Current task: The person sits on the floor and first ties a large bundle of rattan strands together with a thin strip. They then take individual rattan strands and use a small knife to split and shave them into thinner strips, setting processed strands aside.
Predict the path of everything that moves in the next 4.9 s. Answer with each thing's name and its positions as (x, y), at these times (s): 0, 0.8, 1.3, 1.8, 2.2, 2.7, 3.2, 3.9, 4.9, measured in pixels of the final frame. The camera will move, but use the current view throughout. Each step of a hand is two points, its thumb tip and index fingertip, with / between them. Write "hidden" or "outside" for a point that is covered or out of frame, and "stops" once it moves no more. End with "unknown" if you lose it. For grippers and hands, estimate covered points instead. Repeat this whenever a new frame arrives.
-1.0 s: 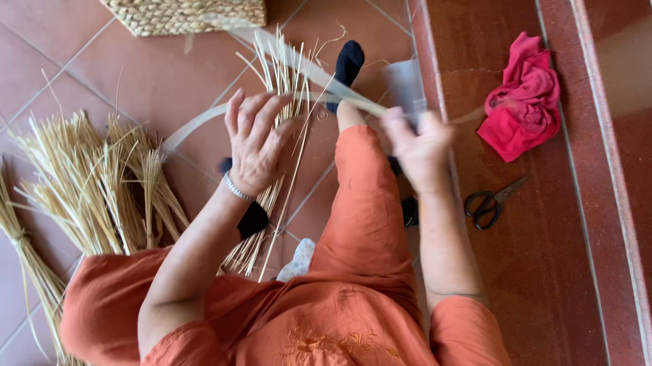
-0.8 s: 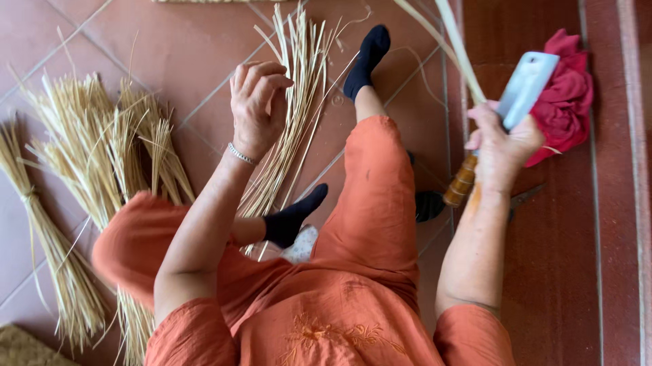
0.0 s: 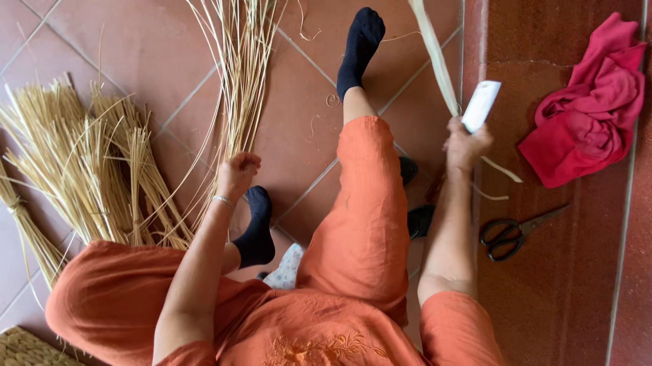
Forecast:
knife with wooden handle: (470, 124) (494, 115) (404, 137) (319, 196) (362, 193) (289, 262) (287, 262) (287, 258) (299, 239)
long thin rattan strip: (439, 66) (345, 20) stops
long thin rattan strip: hidden hidden (271, 95) (348, 103) (370, 123) (354, 119) (350, 120) (352, 125) (363, 134)
left hand: (257, 159)/(262, 156) (245, 166)/(240, 163) (248, 151)/(246, 149) (265, 179)/(263, 176) (223, 244)/(227, 240) (252, 237)/(257, 225) (255, 236)/(256, 232) (253, 250)/(254, 245) (235, 267)/(237, 262)
right hand: (456, 110)/(460, 110) (502, 87)/(500, 90) (419, 115)/(411, 99) (310, 177)/(299, 145) (360, 171)/(353, 128) (271, 247)/(261, 226) (270, 244)/(262, 223) (271, 242)/(267, 229) (287, 222)/(287, 213)

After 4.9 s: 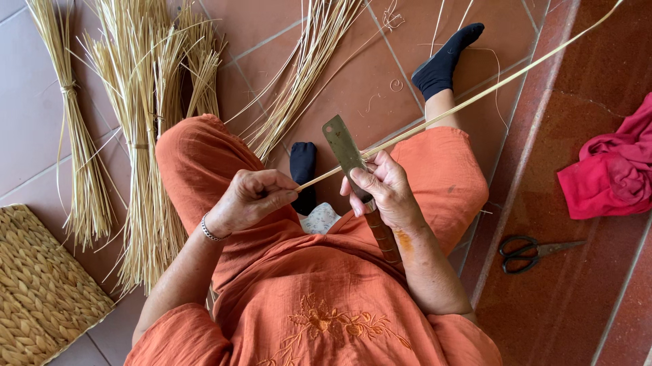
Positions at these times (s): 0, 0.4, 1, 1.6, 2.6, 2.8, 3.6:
knife with wooden handle: (362, 188) (377, 181) (405, 169) (403, 172) (398, 173) (416, 168) (369, 183)
long thin rattan strip: (464, 104) (453, 117) (439, 127) (431, 136) (351, 157) (309, 164) (253, 192)
left hand: (294, 196)/(296, 192) (268, 202)/(268, 197) (231, 206)/(233, 198) (209, 181)/(202, 155) (281, 177)/(284, 170) (259, 177)/(261, 171) (329, 166)/(326, 161)
right hand: (358, 168)/(355, 162) (374, 159)/(372, 154) (408, 146)/(410, 141) (406, 146)/(406, 142) (400, 151)/(399, 142) (420, 146)/(420, 134) (368, 159)/(368, 154)

